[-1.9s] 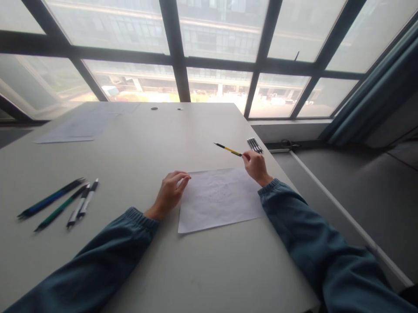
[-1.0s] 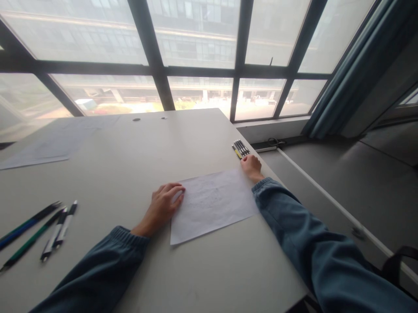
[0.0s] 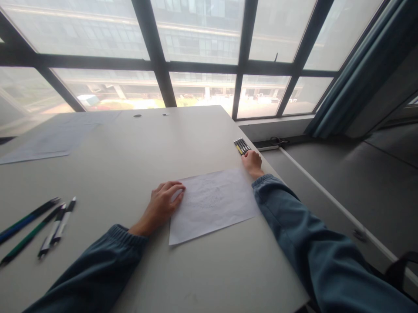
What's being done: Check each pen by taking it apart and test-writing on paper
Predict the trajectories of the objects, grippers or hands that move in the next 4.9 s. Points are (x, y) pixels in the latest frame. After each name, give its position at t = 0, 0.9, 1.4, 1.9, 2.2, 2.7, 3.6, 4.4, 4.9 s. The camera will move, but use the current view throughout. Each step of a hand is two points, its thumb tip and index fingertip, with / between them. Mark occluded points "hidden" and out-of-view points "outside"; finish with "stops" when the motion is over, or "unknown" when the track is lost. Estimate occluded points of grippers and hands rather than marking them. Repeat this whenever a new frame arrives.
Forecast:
right hand: (244, 156)/(244, 158) (246, 156)/(248, 158) (246, 155)/(247, 158) (243, 157)/(243, 159) (244, 156)/(244, 158) (245, 156)/(245, 157) (253, 156)/(251, 157) (246, 156)/(248, 157) (246, 156)/(247, 158)

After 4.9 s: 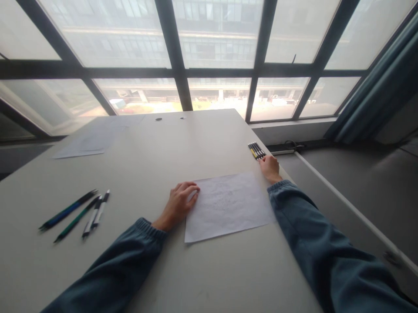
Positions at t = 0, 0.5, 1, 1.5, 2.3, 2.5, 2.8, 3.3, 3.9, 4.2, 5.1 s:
white pen with black grip: (93, 217) (93, 217) (93, 217) (91, 220) (190, 189) (201, 193) (210, 190) stops
left hand: (198, 194)/(200, 190) (166, 190)/(169, 185) (88, 206)/(88, 208) (91, 218)/(91, 215) (189, 192)/(186, 189) (196, 198)/(195, 193) (193, 196)/(194, 190) stops
right hand: (261, 160)/(262, 162) (265, 160)/(265, 163) (263, 161)/(265, 163) (264, 162)/(264, 163) (210, 191)/(209, 190) (218, 191)/(220, 190) (226, 188)/(228, 186) stops

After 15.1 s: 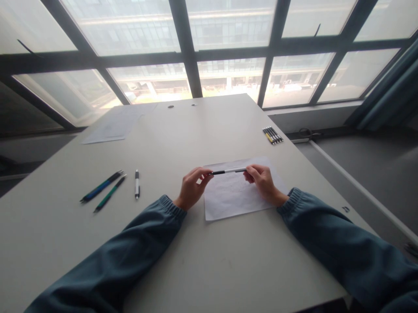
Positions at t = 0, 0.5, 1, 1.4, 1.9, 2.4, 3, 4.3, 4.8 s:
white pen with black grip: (230, 171) (229, 173) (230, 171) (231, 171) (230, 174) (231, 172) (229, 175) (256, 158) (246, 173)
thin ink refill: hidden hidden hidden hidden hidden hidden hidden (217, 171) (223, 181)
left hand: (212, 175)/(212, 174) (210, 176)/(209, 185) (215, 179)/(212, 170) (213, 177)/(213, 176) (208, 176)/(204, 188) (214, 177)/(213, 177) (208, 175)/(205, 190) (208, 176)/(209, 178) (215, 184)/(217, 184)
right hand: (247, 166)/(246, 177) (246, 169)/(246, 178) (248, 167)/(248, 177) (249, 167)/(249, 177) (248, 168)/(248, 178) (249, 167)/(249, 178) (243, 174)/(238, 171) (260, 163)/(261, 161) (253, 170)/(250, 171)

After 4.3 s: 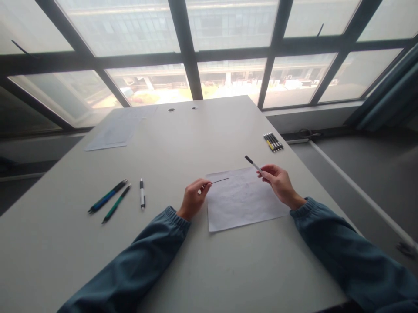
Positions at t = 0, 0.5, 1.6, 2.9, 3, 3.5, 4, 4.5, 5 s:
white pen with black grip: (257, 168) (247, 180) stops
thin ink refill: (219, 181) (225, 190) (236, 189) (239, 189) (240, 187) (240, 187) (239, 187) stops
left hand: (210, 185)/(212, 186) (217, 193)/(219, 193) (219, 192)/(220, 186) (218, 192)/(219, 193) (218, 191)/(220, 190) (217, 189)/(219, 189) (222, 194)/(222, 193) (220, 190)/(220, 192) (221, 190)/(220, 192)
right hand: (261, 173)/(262, 170) (254, 178)/(251, 179) (247, 189)/(244, 187) (250, 185)/(248, 188) (252, 183)/(248, 184) (253, 179)/(250, 180) (249, 185)/(248, 188) stops

